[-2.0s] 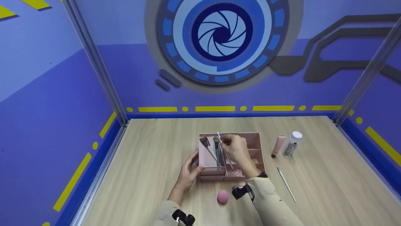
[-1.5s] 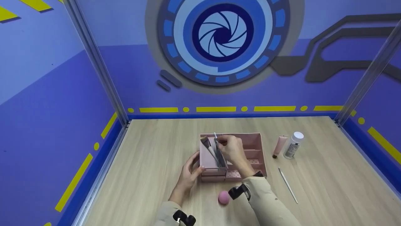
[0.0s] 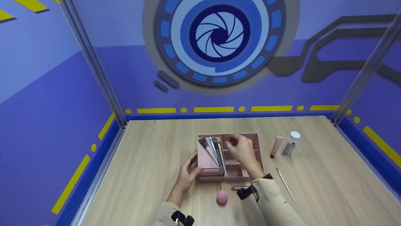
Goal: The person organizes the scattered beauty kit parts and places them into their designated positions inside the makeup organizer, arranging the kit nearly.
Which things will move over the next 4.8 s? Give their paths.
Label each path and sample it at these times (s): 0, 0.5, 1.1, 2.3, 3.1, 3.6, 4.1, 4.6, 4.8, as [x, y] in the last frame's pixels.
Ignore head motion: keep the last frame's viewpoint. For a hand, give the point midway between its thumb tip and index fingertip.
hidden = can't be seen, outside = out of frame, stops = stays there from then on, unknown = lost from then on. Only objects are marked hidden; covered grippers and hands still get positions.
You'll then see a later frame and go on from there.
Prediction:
right hand: [229, 142] [238, 142] [250, 144] [272, 152] [281, 157] [284, 160] [285, 165] [286, 168] [286, 169]

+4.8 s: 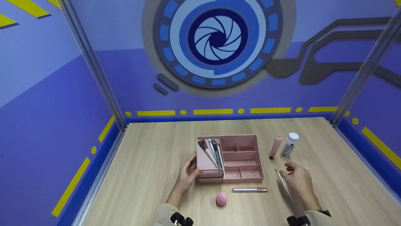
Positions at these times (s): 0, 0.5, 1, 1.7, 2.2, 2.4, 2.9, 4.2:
slim white makeup brush: [284, 185] [284, 185] [284, 185] [284, 185] [284, 185] [284, 185] [285, 185] [279, 171]
right hand: [285, 170] [286, 173] [286, 176] [285, 178] [284, 179] [285, 181] [285, 181] [278, 167]

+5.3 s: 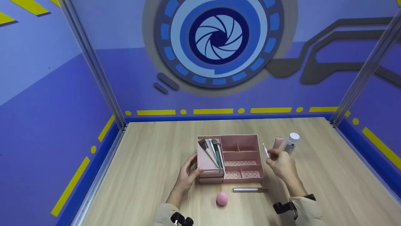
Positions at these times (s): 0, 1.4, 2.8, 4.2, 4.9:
slim white makeup brush: [271, 161] [251, 153] [239, 149] [229, 149] [224, 150]
right hand: [270, 158] [251, 148] [238, 145] [229, 146] [223, 147]

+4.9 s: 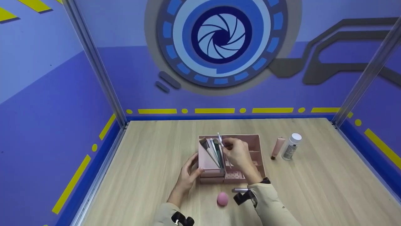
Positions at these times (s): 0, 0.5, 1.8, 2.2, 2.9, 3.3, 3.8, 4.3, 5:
slim white makeup brush: [225, 150] [220, 151] [212, 156] stops
right hand: [224, 147] [220, 146] [225, 147] [230, 150] [237, 153] [241, 157] [244, 162] [245, 166] [249, 170]

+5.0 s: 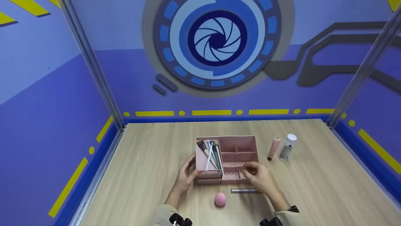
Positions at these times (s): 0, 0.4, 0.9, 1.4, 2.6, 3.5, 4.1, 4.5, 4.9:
right hand: [245, 171] [245, 173] [246, 174] [245, 175] [245, 178] [245, 186] [246, 192] stops

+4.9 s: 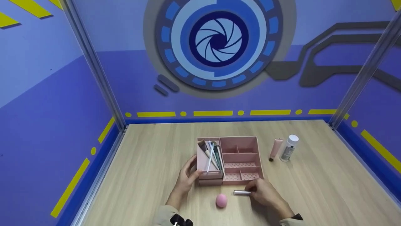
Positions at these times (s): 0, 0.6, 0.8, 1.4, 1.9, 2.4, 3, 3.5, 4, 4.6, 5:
white cosmetic pen with rose-gold cap: [251, 193] [251, 189] [251, 187] [250, 180] [249, 175] [248, 172] [246, 168] [244, 167] [244, 165] [244, 163] [243, 162]
right hand: [250, 194] [250, 189] [250, 188] [250, 181] [248, 176] [248, 172] [246, 169] [245, 167] [244, 165] [244, 163] [243, 162]

